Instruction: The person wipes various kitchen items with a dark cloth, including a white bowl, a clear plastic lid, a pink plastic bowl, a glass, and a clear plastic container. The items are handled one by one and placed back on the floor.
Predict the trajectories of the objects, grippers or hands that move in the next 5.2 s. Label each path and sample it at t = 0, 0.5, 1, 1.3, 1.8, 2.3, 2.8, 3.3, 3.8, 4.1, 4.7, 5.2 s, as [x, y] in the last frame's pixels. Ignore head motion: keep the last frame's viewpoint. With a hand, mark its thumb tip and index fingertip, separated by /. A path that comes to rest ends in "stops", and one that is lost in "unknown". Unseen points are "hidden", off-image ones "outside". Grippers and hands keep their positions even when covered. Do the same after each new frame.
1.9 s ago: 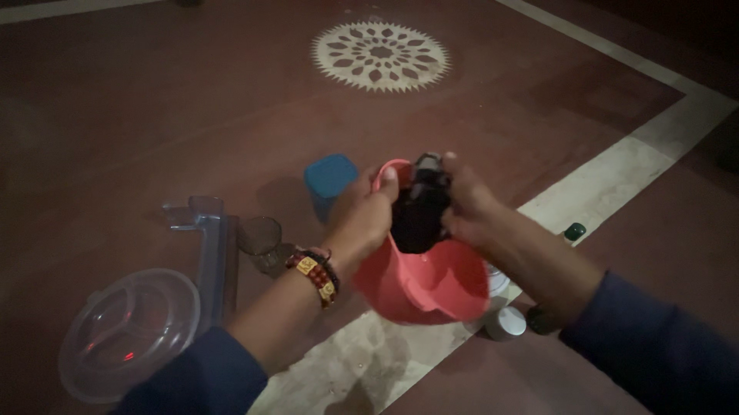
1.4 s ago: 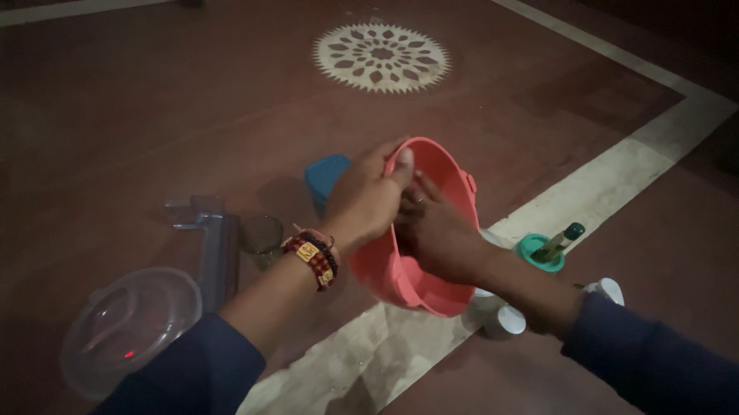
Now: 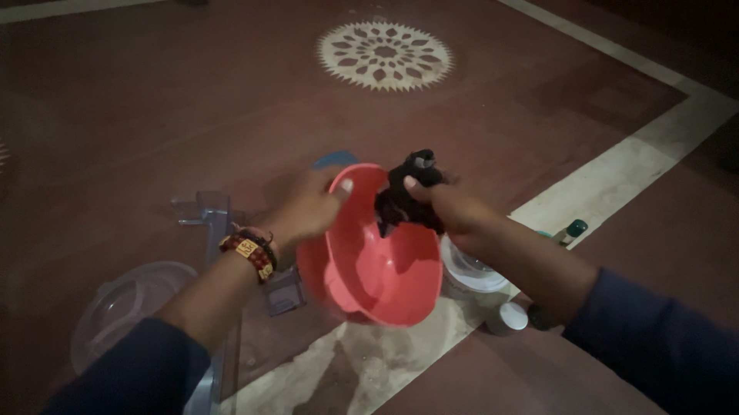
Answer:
pink plastic bowl: [375, 248] [393, 295] [389, 301] [394, 298] [394, 294] stops
dark cloth: [409, 194] [391, 236] [382, 243] [381, 243] [378, 241] [379, 238] [344, 214] [313, 227] [315, 222] [315, 221] [321, 214] [367, 205]
small clear plastic piece: [284, 295] [284, 295] [284, 295] [284, 295] [284, 295] [284, 295] [284, 295] [284, 295] [289, 275] [289, 277] [290, 279] [253, 259]
left hand: [351, 182]/[359, 177] [362, 225]/[375, 219] [353, 251]/[362, 243] [356, 253]/[364, 247] [354, 252]/[357, 247] [345, 250]/[351, 241] [309, 233]/[315, 227] [273, 266]/[268, 263] [289, 280]/[287, 282] [293, 271]/[289, 270] [273, 263]/[271, 262] [257, 225]/[258, 198]
right hand: [408, 180]/[403, 181] [393, 251]/[377, 219] [387, 251]/[371, 230] [386, 251]/[373, 233] [388, 254]/[373, 234] [389, 255]/[377, 226] [344, 225]/[342, 201] [321, 240]/[311, 213] [324, 238]/[316, 211] [324, 236]/[316, 203] [323, 227]/[320, 213] [361, 204]/[355, 178]

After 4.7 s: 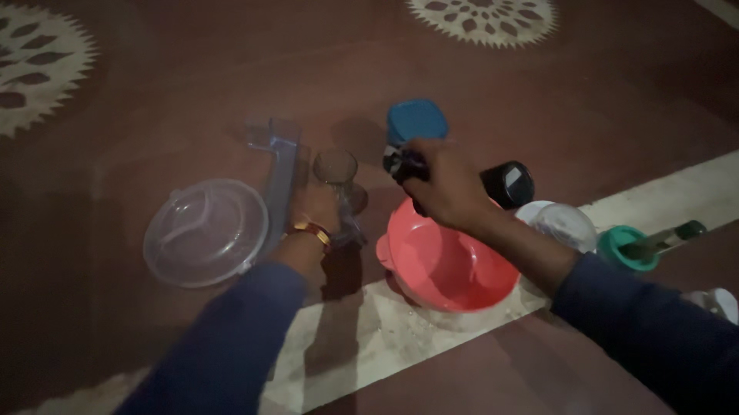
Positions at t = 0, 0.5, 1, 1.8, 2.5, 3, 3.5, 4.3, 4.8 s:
dark cloth: [405, 165] [468, 163] [519, 138] outside outside [420, 317] [412, 335] [388, 342] [418, 322]
small clear plastic piece: [349, 226] [344, 193] [375, 134] hidden hidden [339, 307] outside [354, 344] [333, 344]
left hand: [329, 207]/[327, 206] [340, 163]/[342, 135] [362, 85]/[368, 98] outside unknown
right hand: [406, 178]/[403, 163] [464, 160]/[460, 131] [522, 112]/[502, 48] unknown

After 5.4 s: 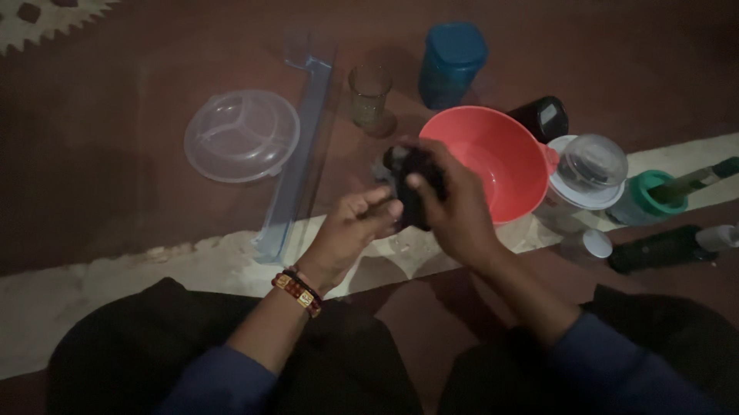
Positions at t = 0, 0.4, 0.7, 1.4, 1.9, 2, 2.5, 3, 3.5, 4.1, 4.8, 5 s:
dark cloth: [412, 184] [416, 184] [397, 190] [413, 203] [399, 205] [398, 208] [407, 205] [382, 216] [369, 214] [368, 211] [332, 186] [326, 183]
small clear plastic piece: [385, 175] [376, 172] [364, 168] [381, 179] [365, 175] [368, 180] [361, 173] [331, 193] [348, 208] hidden hidden hidden
left hand: [398, 205]/[412, 194] [388, 195]/[399, 181] [374, 181]/[387, 176] [395, 208]/[405, 196] [381, 191]/[382, 170] [385, 195]/[388, 183] [372, 181]/[376, 175] [346, 199]/[340, 207] [353, 204]/[343, 209] [325, 187]/[330, 187] [282, 178]/[258, 147] [276, 185]/[260, 164]
right hand: [412, 179]/[409, 142] [414, 181]/[416, 152] [403, 218]/[386, 172] [420, 180]/[418, 161] [400, 216]/[392, 177] [407, 215]/[394, 177] [404, 199]/[402, 164] [375, 203]/[373, 175] [362, 203]/[359, 177] [362, 197]/[357, 170] [326, 172]/[332, 129] [321, 171]/[324, 128]

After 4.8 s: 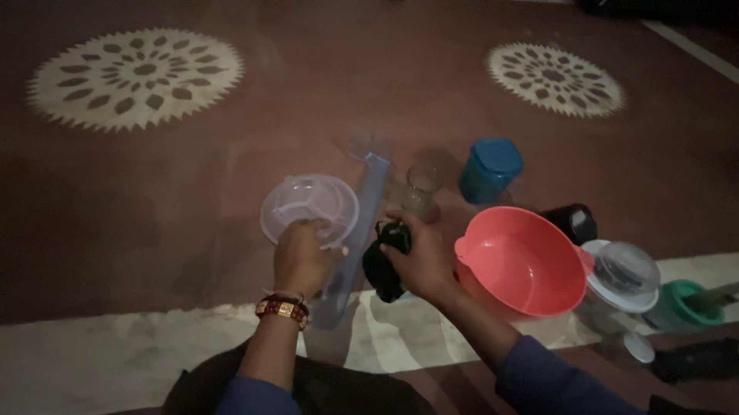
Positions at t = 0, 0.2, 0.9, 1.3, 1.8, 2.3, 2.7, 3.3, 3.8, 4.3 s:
dark cloth: [387, 261] [383, 257] [387, 254] [388, 254] [394, 257] [412, 263] [432, 263] [557, 249] [612, 243] [580, 267]
long clear plastic shelf: [357, 231] [357, 231] [357, 231] [364, 226] [361, 221] [372, 215] [412, 185] [673, 198] [688, 241] [631, 199]
left hand: [346, 250]/[329, 223] [338, 256]/[326, 237] [344, 265]/[340, 257] [363, 275]/[355, 269] [349, 257]/[349, 260] [361, 265]/[349, 265] [387, 231]/[377, 234] [575, 253]/[557, 268] [590, 241]/[566, 265] [521, 202]/[519, 221]
right hand: [384, 248]/[391, 214] [380, 247]/[385, 212] [385, 243]/[390, 209] [387, 245]/[393, 210] [392, 247]/[397, 213] [410, 252]/[417, 217] [445, 242]/[442, 220] [604, 228]/[578, 209] [655, 207]/[627, 208] [601, 243]/[576, 237]

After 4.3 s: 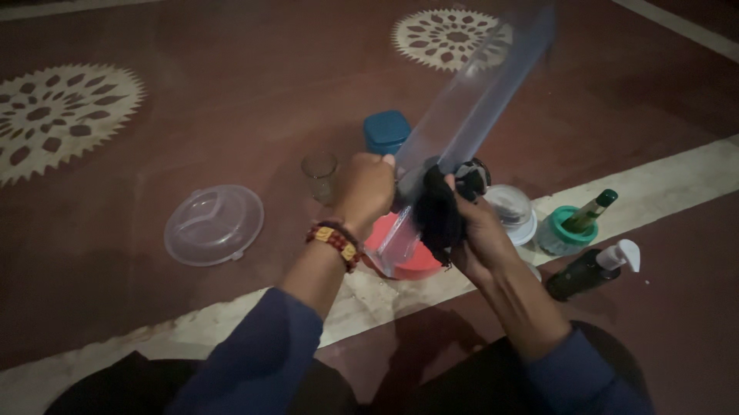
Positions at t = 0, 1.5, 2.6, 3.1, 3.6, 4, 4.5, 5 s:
dark cloth: [445, 207] [502, 183] [481, 182] [519, 194] [478, 198] [439, 210] [459, 196] [508, 160]
long clear plastic shelf: [453, 138] [454, 187] [450, 191] [467, 226] [436, 262] [414, 258] [422, 264] [435, 260]
left hand: [390, 159]/[398, 177] [464, 205]/[444, 186] [465, 186]/[447, 207] [481, 221]/[460, 197] [457, 172]/[448, 167] [453, 134]/[428, 139] [466, 167]/[450, 165] [489, 182]/[473, 152]
right hand: [455, 182]/[439, 181] [514, 160]/[506, 155] [469, 178]/[467, 170] [519, 176]/[516, 173] [462, 190]/[473, 180] [433, 228]/[434, 184] [450, 194]/[450, 169] [481, 179]/[486, 164]

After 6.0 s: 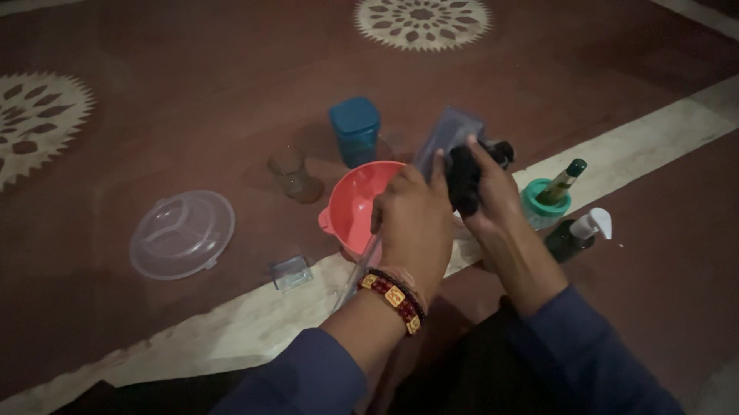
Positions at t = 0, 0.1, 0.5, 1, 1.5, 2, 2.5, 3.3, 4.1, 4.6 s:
dark cloth: [468, 175] [472, 175] [466, 177] [482, 169] [493, 148] [488, 158] [469, 157] [465, 179] [418, 197] [428, 205]
long clear plastic shelf: [398, 242] [405, 248] [423, 251] [389, 251] [397, 264] [386, 263] [392, 251] [400, 252] [383, 241] [399, 210]
left hand: [434, 209]/[432, 154] [441, 213]/[442, 152] [460, 206]/[399, 103] [426, 192]/[368, 128] [438, 219]/[420, 176] [457, 235]/[414, 179] [438, 184]/[407, 120] [447, 165]/[421, 121] [409, 108]/[387, 119] [425, 125]/[375, 83]
right hand: [475, 139]/[465, 146] [476, 140]/[466, 145] [470, 149]/[456, 150] [488, 134]/[500, 137] [494, 125]/[480, 120] [492, 133]/[479, 132] [497, 147]/[447, 162] [499, 149]/[460, 150] [450, 154]/[404, 172] [448, 156]/[408, 174]

